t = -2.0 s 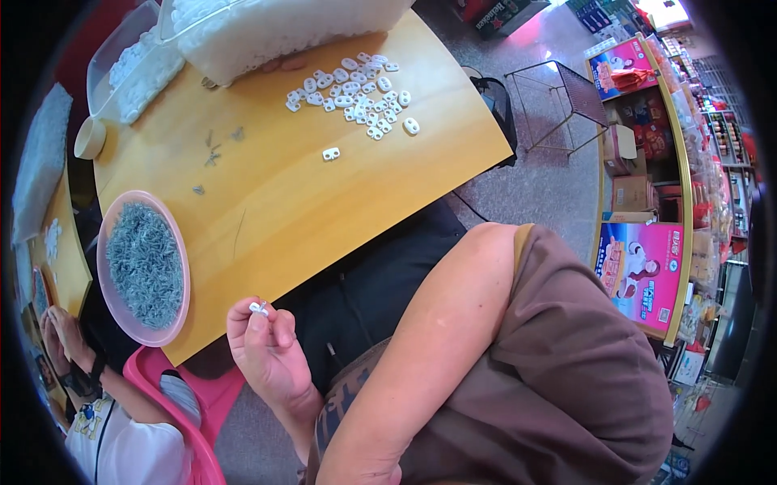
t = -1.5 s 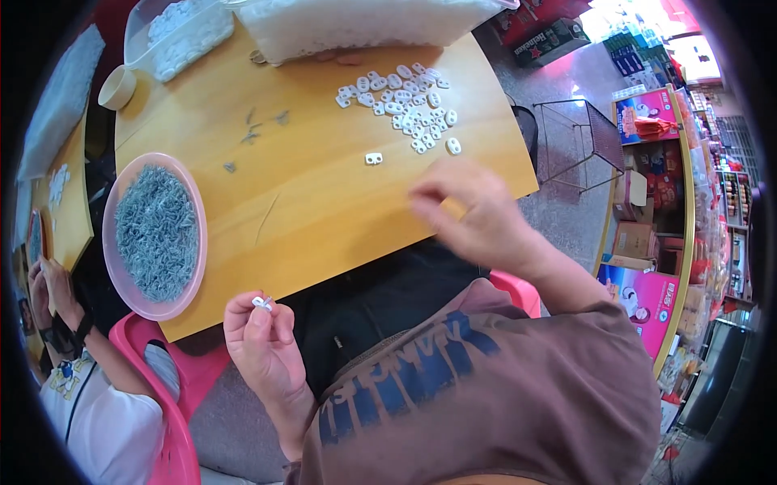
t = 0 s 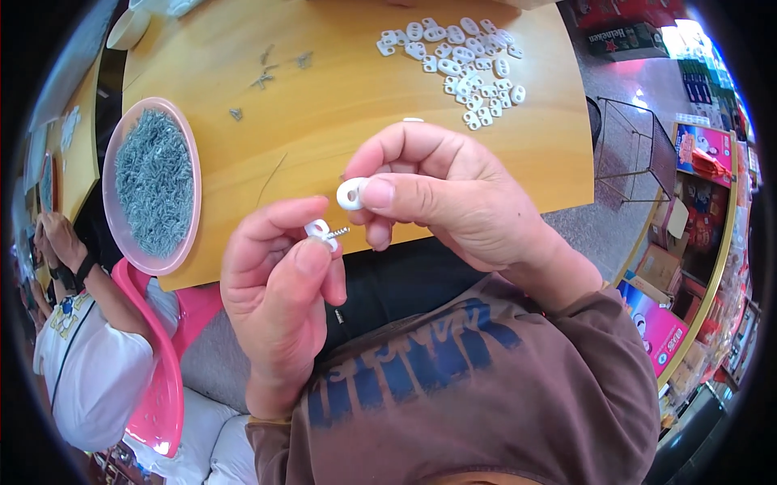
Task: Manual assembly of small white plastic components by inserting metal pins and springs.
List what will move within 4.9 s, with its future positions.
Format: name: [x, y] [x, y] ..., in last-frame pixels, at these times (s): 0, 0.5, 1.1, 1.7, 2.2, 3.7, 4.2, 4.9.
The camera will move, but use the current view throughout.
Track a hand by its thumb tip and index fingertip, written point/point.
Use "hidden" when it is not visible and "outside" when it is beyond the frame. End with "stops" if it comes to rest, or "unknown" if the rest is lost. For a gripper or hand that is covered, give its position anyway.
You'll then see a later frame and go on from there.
white plastic plunger with spring: [323, 234] [320, 225] [322, 228] [323, 228] [324, 228] [329, 238] [340, 250] [341, 259]
white oval cord-lock housing: [353, 194] [342, 195] [339, 201] [340, 201] [341, 205] [338, 220] [343, 230] [341, 239]
left hand: [309, 244]/[309, 200] [318, 234]/[307, 201] [327, 235]/[305, 208] [329, 235]/[308, 209] [331, 237]/[305, 209] [325, 249]/[298, 225] [328, 262]/[295, 228] [330, 274]/[304, 225]
right hand: [376, 181]/[352, 174] [367, 179]/[336, 181] [363, 194]/[346, 185] [362, 202]/[333, 185] [358, 215]/[334, 191] [354, 245]/[326, 208] [360, 267]/[326, 218] [356, 281]/[326, 229]

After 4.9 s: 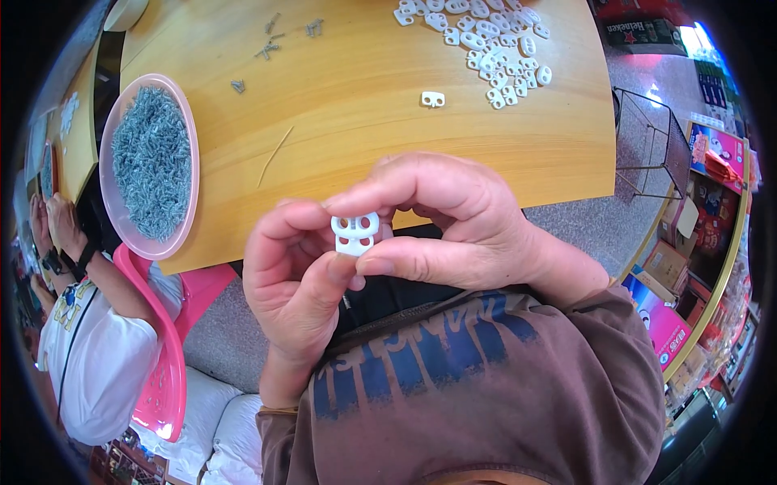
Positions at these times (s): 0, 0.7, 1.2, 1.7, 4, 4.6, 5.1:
white plastic plunger with spring: [353, 245] [357, 261] [352, 255] [351, 245] [363, 223] [360, 208] [383, 193]
white oval cord-lock housing: [354, 223] [361, 247] [355, 240] [354, 230] [364, 203] [361, 191] [370, 183]
left hand: [341, 261]/[312, 206] [348, 277]/[322, 238] [345, 270]/[320, 235] [349, 256]/[319, 219] [359, 239]/[339, 202] [351, 225]/[337, 192] [345, 193]/[345, 175]
right hand: [370, 270]/[337, 211] [378, 274]/[345, 234] [374, 267]/[336, 227] [377, 256]/[336, 215] [393, 222]/[347, 180] [383, 210]/[346, 172] [395, 216]/[367, 159]

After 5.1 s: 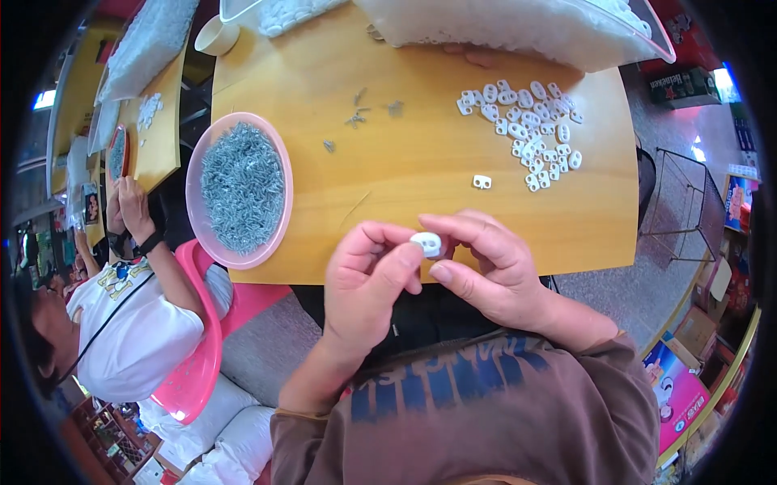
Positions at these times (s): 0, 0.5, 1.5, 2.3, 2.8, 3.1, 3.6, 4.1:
white plastic plunger with spring: [433, 252] [461, 247] [467, 244] [469, 241] [467, 242] [463, 241] [423, 191] hidden
white oval cord-lock housing: [425, 244] [461, 237] [459, 234] [461, 233] [459, 233] [454, 232] [412, 183] hidden
left hand: [407, 248]/[407, 234] [438, 246]/[436, 230] [435, 240]/[440, 238] [444, 240]/[442, 232] [439, 242]/[442, 231] [434, 236]/[438, 230] [387, 190]/[392, 191] outside
right hand: [440, 269]/[425, 226] [479, 257]/[466, 234] [488, 242]/[485, 246] [475, 250]/[478, 246] [474, 255]/[476, 248] [471, 253]/[469, 247] [472, 238]/[474, 239] [451, 228]/[456, 228]

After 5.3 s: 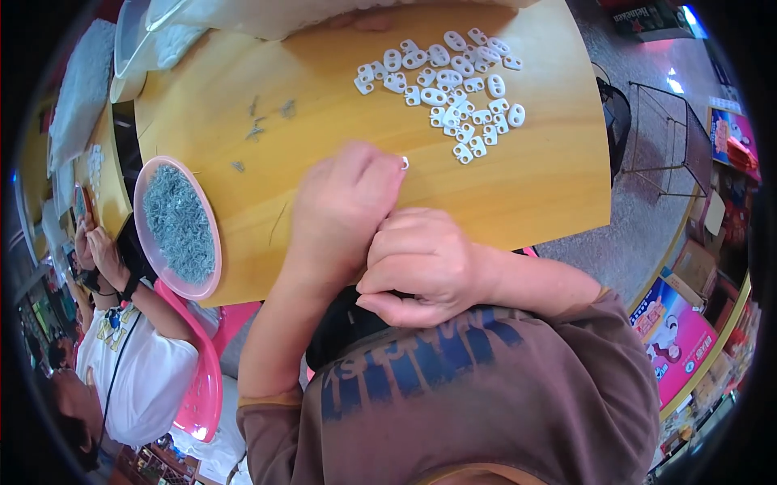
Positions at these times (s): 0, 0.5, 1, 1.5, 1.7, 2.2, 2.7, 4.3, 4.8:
white two-hole plastic plunger: [403, 162] [359, 222] [361, 213] [362, 216] [361, 218] [361, 217] [357, 229] [355, 260] [353, 259]
left hand: [394, 179]/[393, 167] [351, 229]/[346, 225] [323, 208]/[335, 208] [251, 133]/[242, 124] [257, 130]/[251, 126] [250, 150]/[248, 136] [299, 228]/[302, 204] [328, 263]/[322, 239] [335, 262]/[326, 242]
right hand: [370, 292]/[375, 287] [376, 232]/[363, 213] [380, 219]/[371, 207] [379, 221]/[373, 208] [380, 222]/[371, 211] [378, 223]/[373, 212] [375, 230]/[365, 218] [373, 254]/[361, 235] [370, 255]/[360, 239]

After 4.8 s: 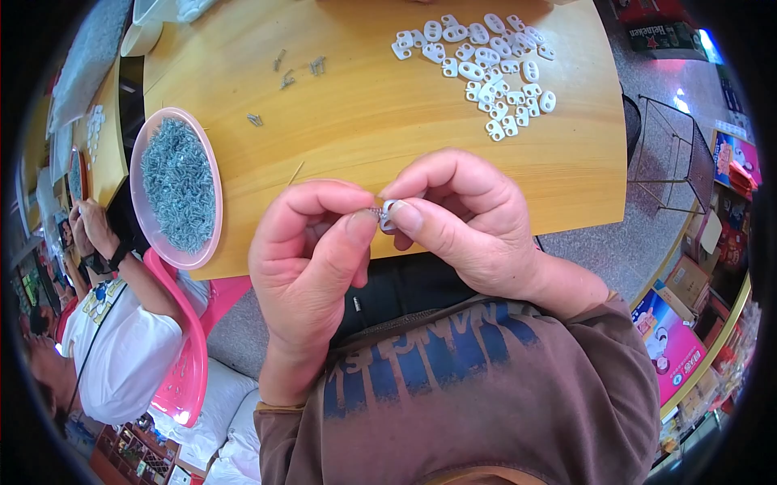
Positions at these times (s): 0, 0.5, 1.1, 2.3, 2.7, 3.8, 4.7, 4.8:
white two-hole plastic plunger: [388, 216] [388, 214] [386, 215] [388, 209] [381, 217] [435, 144] [404, 175] [392, 193]
small metal spring: [376, 213] [373, 211] [371, 214] [370, 214] [374, 218] [423, 136] [390, 171] [377, 192]
left hand: [364, 220]/[355, 198] [359, 221]/[352, 195] [357, 221]/[353, 201] [362, 228]/[355, 206] [362, 222]/[356, 210] [388, 220]/[389, 212] [384, 220]/[376, 194] [385, 221]/[374, 197]
right hand: [404, 216]/[394, 198] [403, 213]/[393, 195] [400, 217]/[391, 194] [405, 210]/[393, 188] [398, 217]/[387, 196] [451, 144]/[443, 128] [424, 175]/[415, 155] [414, 190]/[401, 169]

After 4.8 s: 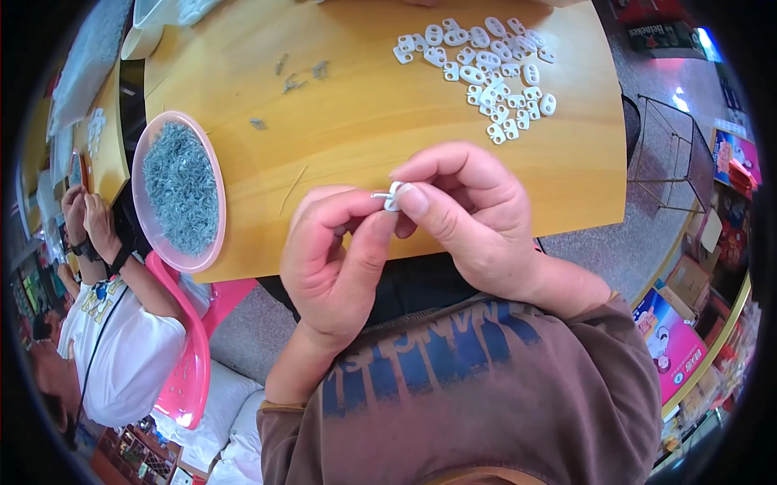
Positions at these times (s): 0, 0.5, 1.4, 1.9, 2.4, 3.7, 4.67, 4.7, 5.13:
white two-hole plastic plunger: [395, 196] [376, 216] [381, 220] [392, 219] [353, 231] [267, 324] [284, 331] [284, 332] [293, 322]
small metal spring: [380, 195] [369, 201] [383, 206] [390, 208] [355, 219] [284, 315] [301, 325] [302, 325] [308, 315]
white oval cord-lock housing: [548, 104] [548, 104] [548, 104] [548, 104] [550, 107] [302, 324] [292, 316] [292, 318] [316, 300]
left hand: [388, 224]/[376, 200] [355, 221]/[355, 211] [373, 221]/[374, 224] [374, 217]/[382, 210] [335, 233]/[343, 221] [245, 330]/[243, 298] [262, 335]/[267, 307] [263, 335]/[268, 307] [271, 325]/[274, 300]
right hand: [417, 193]/[403, 173] [406, 218]/[384, 191] [402, 224]/[393, 212] [453, 192]/[446, 179] [558, 114]/[558, 97] [331, 322]/[272, 267] [345, 344]/[313, 307] [344, 348]/[309, 306] [344, 342]/[288, 261]

